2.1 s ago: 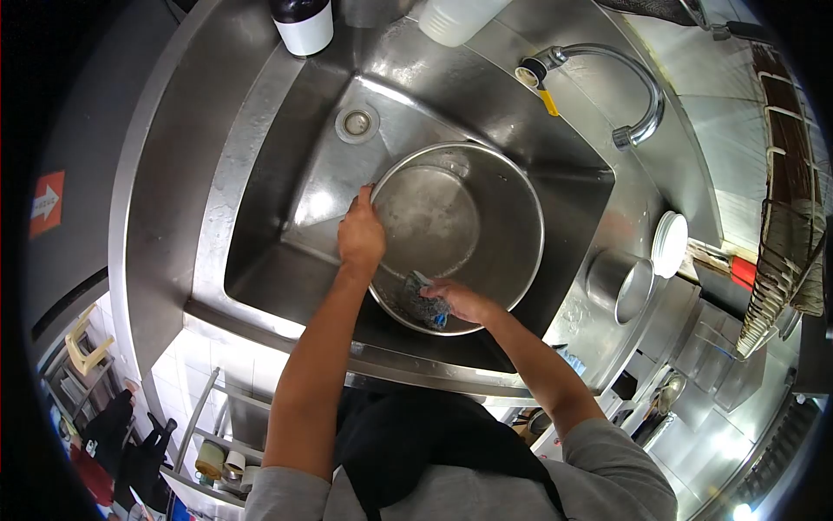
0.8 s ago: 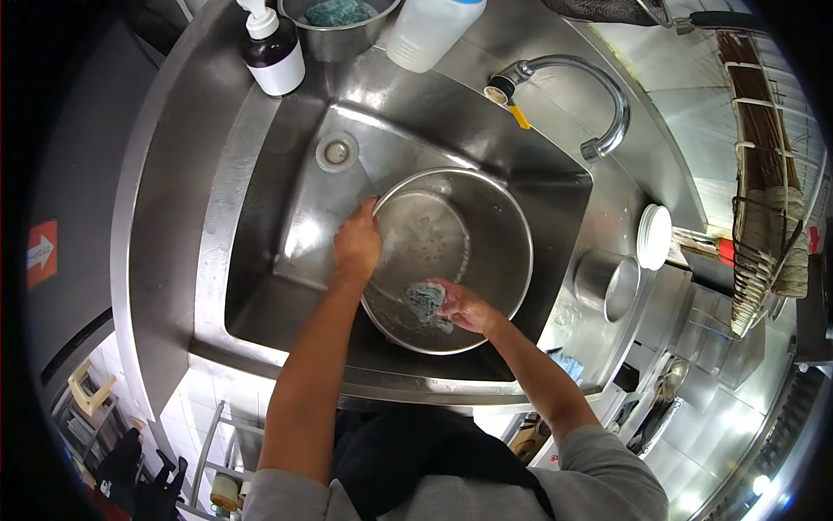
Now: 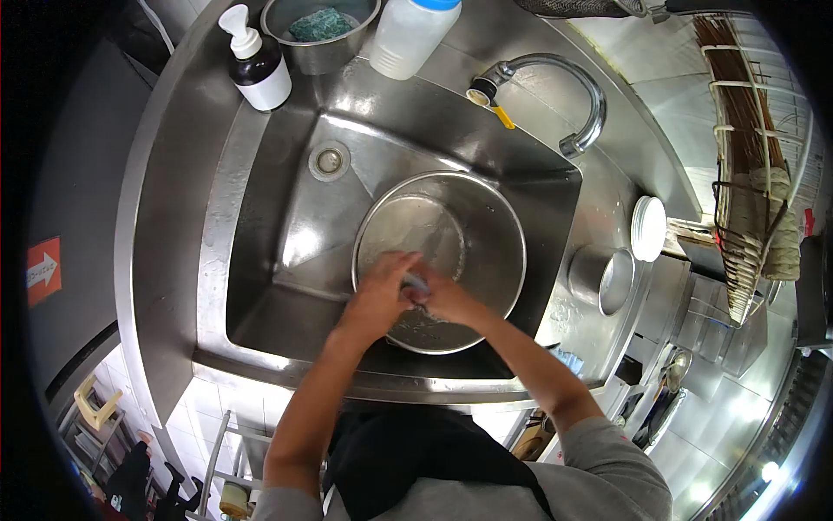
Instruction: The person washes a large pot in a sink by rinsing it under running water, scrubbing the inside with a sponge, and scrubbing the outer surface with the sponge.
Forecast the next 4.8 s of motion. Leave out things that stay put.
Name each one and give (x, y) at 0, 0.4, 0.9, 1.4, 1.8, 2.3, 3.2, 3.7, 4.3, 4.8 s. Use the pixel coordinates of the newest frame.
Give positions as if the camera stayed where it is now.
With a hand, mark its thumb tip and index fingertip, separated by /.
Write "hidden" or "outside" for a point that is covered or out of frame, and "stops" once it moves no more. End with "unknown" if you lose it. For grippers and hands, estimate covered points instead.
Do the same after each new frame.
large steel pot: (440, 260) (449, 262) (456, 266) (437, 269) stops
gray-blue scouring sponge: (415, 285) (500, 244) (499, 255) (481, 317) (467, 307) (457, 304) (451, 318) (452, 321) (441, 321) (435, 313)
left hand: (406, 294)/(414, 255) (369, 264)/(360, 243) (381, 247)/(378, 226) (383, 209)/(387, 191) (363, 234)/(364, 210) (407, 290)/(411, 250) (434, 327)/(450, 293) (433, 321)/(447, 297) (421, 323)/(441, 294) (414, 338)/(430, 311)
right hand: (407, 296)/(410, 274) (474, 278)/(478, 266) (487, 298)/(487, 279) (478, 309)/(476, 306) (474, 291)/(464, 297) (473, 284)/(446, 288) (460, 294)/(434, 300) (455, 300)/(431, 298) (449, 299)/(427, 287) (440, 301)/(433, 277)

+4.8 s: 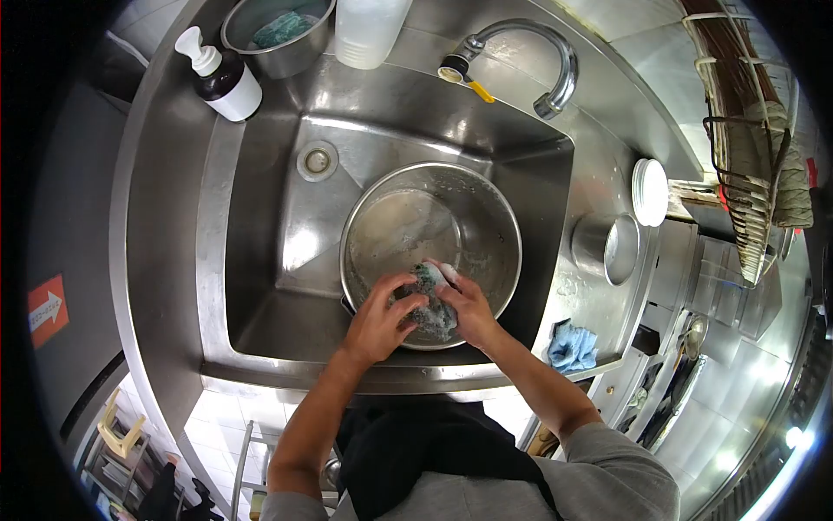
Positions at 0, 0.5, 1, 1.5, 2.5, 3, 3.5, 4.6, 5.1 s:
large steel pot: (431, 254) (431, 254) (431, 254) (431, 254) (452, 251) (445, 257) (443, 253) (414, 259) (434, 251)
gray-blue scouring sponge: (432, 300) (430, 294) (435, 290) (421, 287) (508, 292) (469, 249) (385, 246) hidden (414, 251)
left hand: (414, 328)/(425, 298) (412, 317)/(420, 300) (417, 314)/(425, 293) (411, 313)/(432, 282) (373, 230)/(369, 210) (366, 244)/(358, 220) (361, 252)/(355, 227) (370, 257)/(360, 239) (355, 247)/(351, 225)
right hand: (436, 287)/(427, 263) (441, 283)/(429, 255) (441, 281)/(429, 264) (425, 290)/(417, 276) (489, 323)/(491, 302) (471, 266)/(470, 251) (377, 257)/(373, 242) (402, 249)/(396, 233) (415, 255)/(411, 242)

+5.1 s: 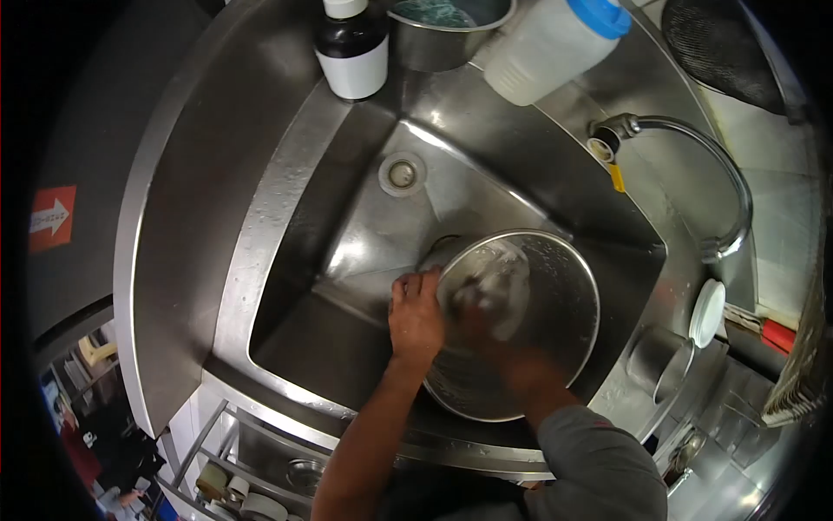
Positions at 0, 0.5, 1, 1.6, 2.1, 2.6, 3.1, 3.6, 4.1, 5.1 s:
gray-blue scouring sponge: (469, 300) (468, 292) (521, 268) (532, 266) (438, 327) (476, 397) (675, 381) (657, 358) (529, 390) (463, 377)
left hand: (431, 294)/(435, 269) (432, 295)/(436, 264) (436, 292)/(439, 263) (437, 290)/(439, 263) (441, 291)/(442, 267) (437, 301)/(440, 272) (434, 275)/(443, 244) (434, 272)/(442, 241) (412, 309)/(412, 280) (433, 300)/(442, 271)
right hand: (468, 303)/(468, 289) (469, 310)/(469, 289) (508, 293)/(507, 273) (510, 281)/(512, 268) (437, 341)/(437, 327) (482, 409)/(483, 399) (661, 388)/(676, 372) (646, 358)/(653, 345) (531, 415)/(532, 397) (480, 395)/(482, 383)

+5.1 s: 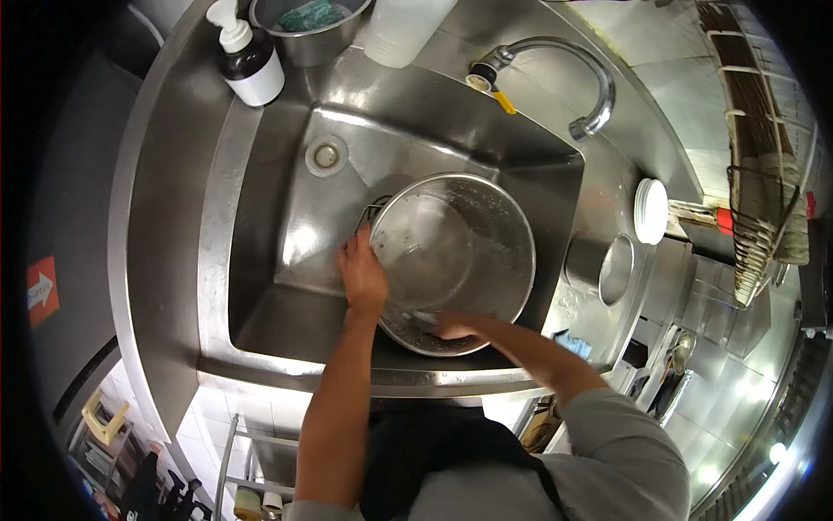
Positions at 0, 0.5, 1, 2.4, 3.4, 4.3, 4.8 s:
gray-blue scouring sponge: (426, 322) (481, 326) (508, 252) (486, 310) (626, 282) (477, 318) (426, 315)
left hand: (368, 251)/(367, 224) (382, 234)/(375, 196) (374, 254)/(374, 230) (381, 234)/(380, 213) (374, 273)/(358, 249) (369, 251)/(357, 236) (375, 251)/(369, 233)
right hand: (446, 333)/(445, 323) (483, 332)/(482, 311) (505, 280)/(507, 262) (474, 310)/(478, 299) (624, 299)/(632, 276) (488, 334)/(477, 305) (419, 314)/(423, 298)

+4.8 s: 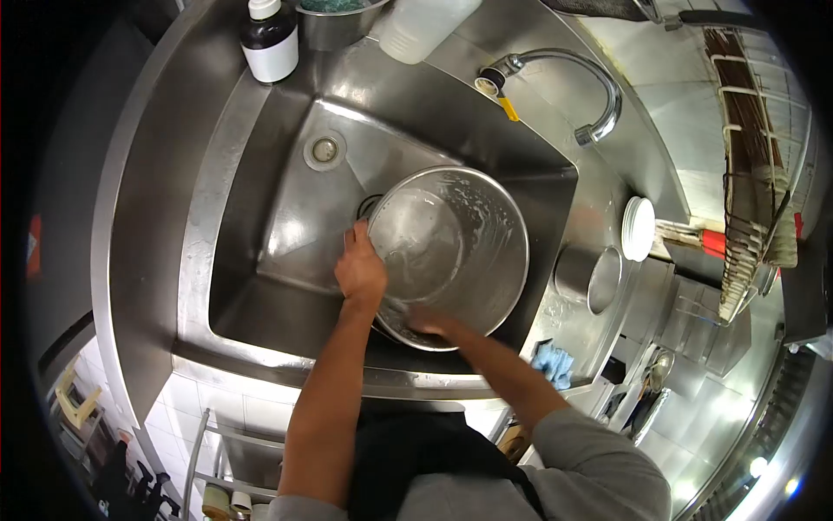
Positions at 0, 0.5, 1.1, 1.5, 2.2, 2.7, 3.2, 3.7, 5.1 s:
large steel pot: (446, 258) (448, 263) (440, 263) (445, 258) (445, 260) (444, 262) (433, 246) (437, 253) (436, 261)
gray-blue scouring sponge: (410, 317) (391, 312) (418, 340) (427, 329) (437, 303) (504, 255) (486, 260) (487, 233) (463, 319)
left hand: (366, 245)/(362, 226) (371, 240)/(370, 221) (387, 196)/(397, 174) (365, 238)/(363, 212) (364, 238)/(363, 217) (368, 228)/(370, 203) (397, 167)/(414, 147) (354, 240)/(352, 213) (360, 224)/(367, 195)
right hand: (403, 314)/(407, 300) (393, 320)/(396, 304) (428, 351)/(423, 330) (440, 340)/(433, 320) (431, 310)/(429, 300) (498, 294)/(498, 269) (480, 280)/(475, 262) (485, 270)/(482, 244) (454, 330)/(456, 315)

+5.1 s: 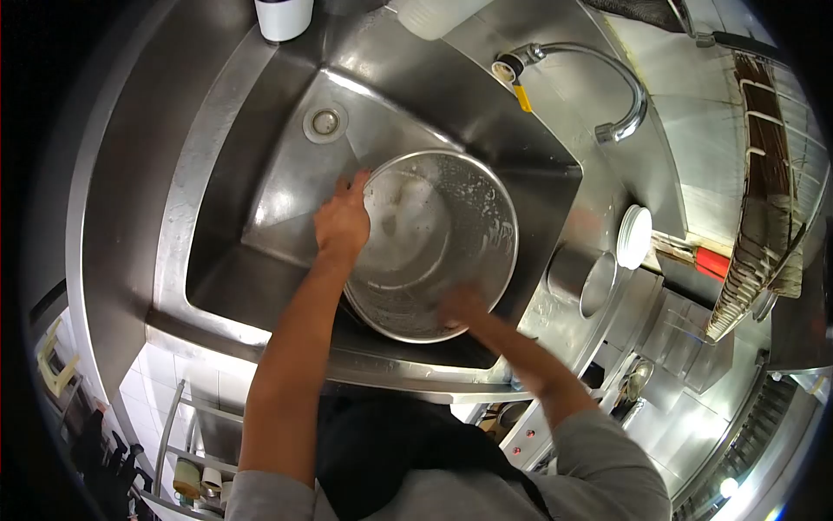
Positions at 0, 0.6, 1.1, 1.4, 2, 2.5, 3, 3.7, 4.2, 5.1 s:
large steel pot: (429, 246) (427, 237) (436, 244) (436, 249) (427, 239) (409, 237) (423, 235) (430, 233) (428, 228) (424, 223)
gray-blue scouring sponge: (449, 309) (459, 293) (473, 204) (362, 285) (452, 300) (476, 262) (465, 290) (351, 241) (383, 258) (400, 227)
left hand: (353, 199)/(364, 170) (374, 173)/(396, 144) (351, 220)/(357, 190) (361, 205)/(373, 176) (360, 186)/(373, 158) (378, 149)/(412, 126) (337, 209)/(343, 171) (345, 204)/(347, 175) stops
right hand: (439, 320)/(443, 304) (456, 301)/(460, 278) (481, 241)/(477, 221) (351, 281)/(355, 273) (467, 305)/(462, 290) (477, 275)/(472, 254) (447, 313)/(438, 295) (329, 233)/(337, 232) (377, 261)/(382, 247) (406, 245)/(403, 223)

